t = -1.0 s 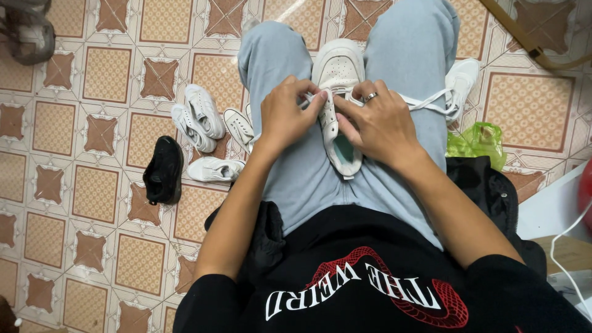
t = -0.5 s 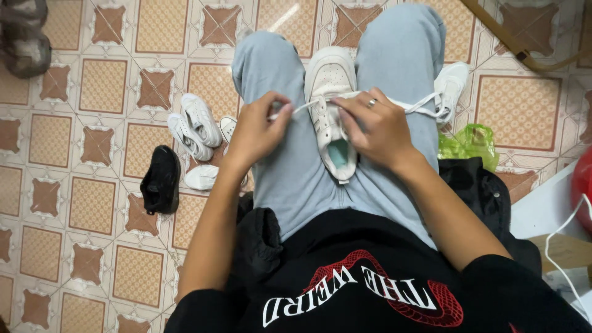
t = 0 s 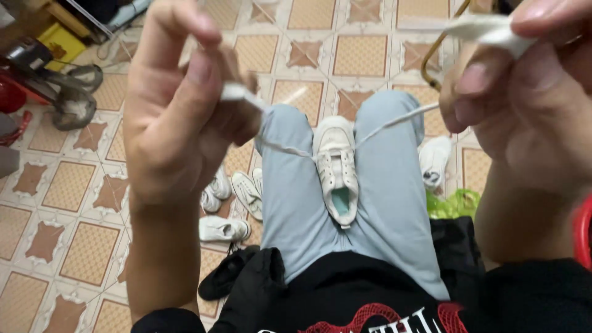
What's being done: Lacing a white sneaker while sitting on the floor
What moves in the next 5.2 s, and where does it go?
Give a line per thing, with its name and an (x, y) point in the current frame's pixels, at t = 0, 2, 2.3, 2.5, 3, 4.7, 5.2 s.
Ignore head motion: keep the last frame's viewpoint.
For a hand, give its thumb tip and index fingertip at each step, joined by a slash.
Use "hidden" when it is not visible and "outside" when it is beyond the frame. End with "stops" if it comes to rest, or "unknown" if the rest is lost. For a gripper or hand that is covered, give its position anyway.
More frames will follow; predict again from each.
white shoelace: (335, 153) (345, 165) (337, 157) (337, 157) (339, 161) stops
left hand: (218, 62)/(220, 41) (176, 184)/(165, 181) (255, 168)/(232, 152) (284, 168)/(258, 142) (327, 164)/(320, 162) (107, 288)/(119, 295) (6, 320)/(29, 289)

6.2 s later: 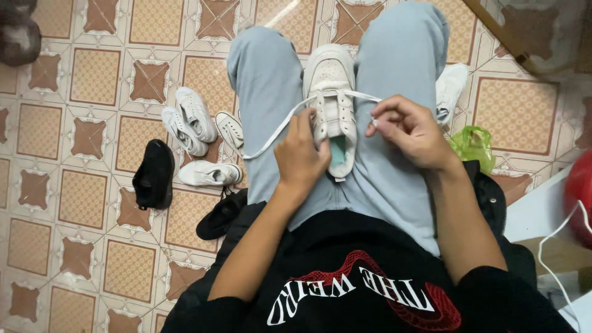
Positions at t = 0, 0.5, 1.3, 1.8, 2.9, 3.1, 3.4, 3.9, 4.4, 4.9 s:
white sneaker with teal insole: (332, 111) (325, 120) (349, 142) (342, 143) stops
white shoelace: (331, 93) (322, 91) (354, 120) (342, 116) (342, 113) (341, 114) (341, 113) (339, 111) stops
left hand: (326, 142)/(314, 110) (305, 130)/(302, 117) (331, 146)/(333, 132) (325, 144)/(328, 118) (319, 134)/(328, 111) (318, 125)/(328, 113) (327, 120)/(330, 116) (325, 109)/(328, 111) (326, 110)/(329, 111) (330, 111)/(335, 105)
right hand: (379, 123)/(376, 111) (374, 134)/(368, 131) (369, 122)/(369, 120) (341, 127)/(345, 128) (338, 121)/(341, 124) (338, 120)/(341, 123) (339, 119)/(343, 124) stops

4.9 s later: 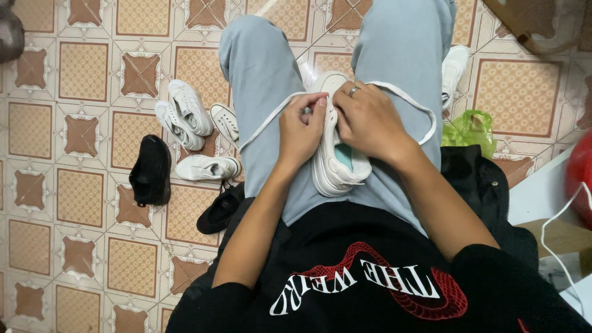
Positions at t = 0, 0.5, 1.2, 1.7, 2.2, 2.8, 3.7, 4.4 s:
left hand: (321, 100)/(327, 94) (320, 96)/(323, 95) (295, 99)/(297, 100) (257, 92)/(260, 94) (294, 105)/(289, 94) (314, 108)/(312, 95) (312, 107)/(309, 102) (313, 108)/(309, 102)
right hand: (336, 109)/(338, 110) (335, 110)/(339, 111) (333, 116)/(338, 121) (341, 113)/(342, 119) (369, 106)/(370, 111) (407, 77)/(401, 96) (463, 56)/(447, 83) (484, 48)/(468, 65)

